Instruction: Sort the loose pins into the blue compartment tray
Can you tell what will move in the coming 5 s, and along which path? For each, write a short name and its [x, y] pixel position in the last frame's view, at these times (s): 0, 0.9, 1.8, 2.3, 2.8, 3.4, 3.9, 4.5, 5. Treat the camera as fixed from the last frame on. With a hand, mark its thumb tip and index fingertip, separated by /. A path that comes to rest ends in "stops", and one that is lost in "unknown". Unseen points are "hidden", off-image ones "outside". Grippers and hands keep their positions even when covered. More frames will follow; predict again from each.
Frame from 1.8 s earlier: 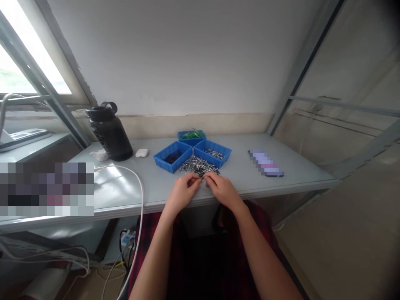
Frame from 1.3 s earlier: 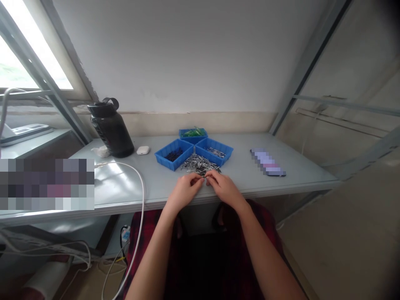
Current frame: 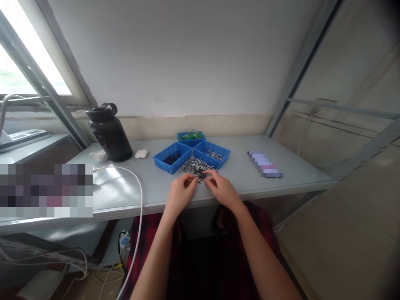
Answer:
left hand: [198, 178]/[199, 181] [191, 175]/[190, 172] [194, 181]/[198, 180] [194, 179]/[195, 183] [196, 179]/[197, 183] [194, 179]/[198, 182] [196, 179]/[195, 186] [195, 178]/[197, 180] [196, 180]/[197, 183]
right hand: [207, 180]/[203, 174] [208, 179]/[205, 172] [204, 182]/[200, 180] stops

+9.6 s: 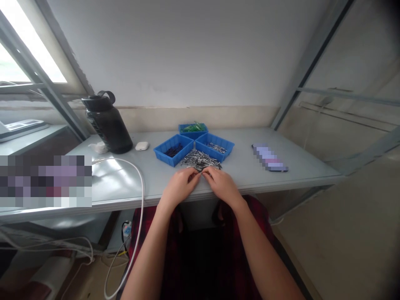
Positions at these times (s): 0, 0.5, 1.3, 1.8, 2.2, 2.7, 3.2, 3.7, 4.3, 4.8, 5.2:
small dark metal pin: [201, 172] [199, 172] [200, 172] [201, 172] [200, 171] [198, 173] [201, 172] [199, 172] [200, 173] [181, 148] hidden
right hand: [204, 173]/[201, 175] [203, 174]/[200, 175] [204, 174]/[201, 173] [204, 174]/[201, 174] [203, 173]/[200, 172] [203, 175]/[201, 171] [205, 174]/[201, 172] [204, 175]/[200, 172] [204, 176]/[201, 175] [183, 148]/[182, 146] [202, 164]/[198, 163]

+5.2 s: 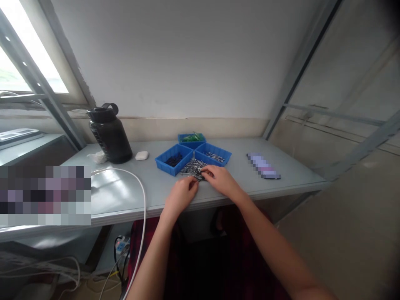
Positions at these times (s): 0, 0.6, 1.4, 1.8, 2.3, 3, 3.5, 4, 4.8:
silver metal pin: hidden hidden [209, 171] [205, 178] [204, 183] stops
left hand: [197, 183]/[199, 188] [200, 188]/[194, 197] [201, 188]/[194, 196] [202, 187]/[197, 193] [202, 186]/[203, 185] [199, 182]/[201, 185] [200, 185]/[201, 186] [200, 185]/[200, 188] [200, 186]/[200, 189]
right hand: [204, 173]/[201, 172] [188, 172]/[187, 174] [211, 171]/[208, 171] [210, 180]/[209, 183] [209, 183]/[206, 185] [208, 184]/[205, 184] stops

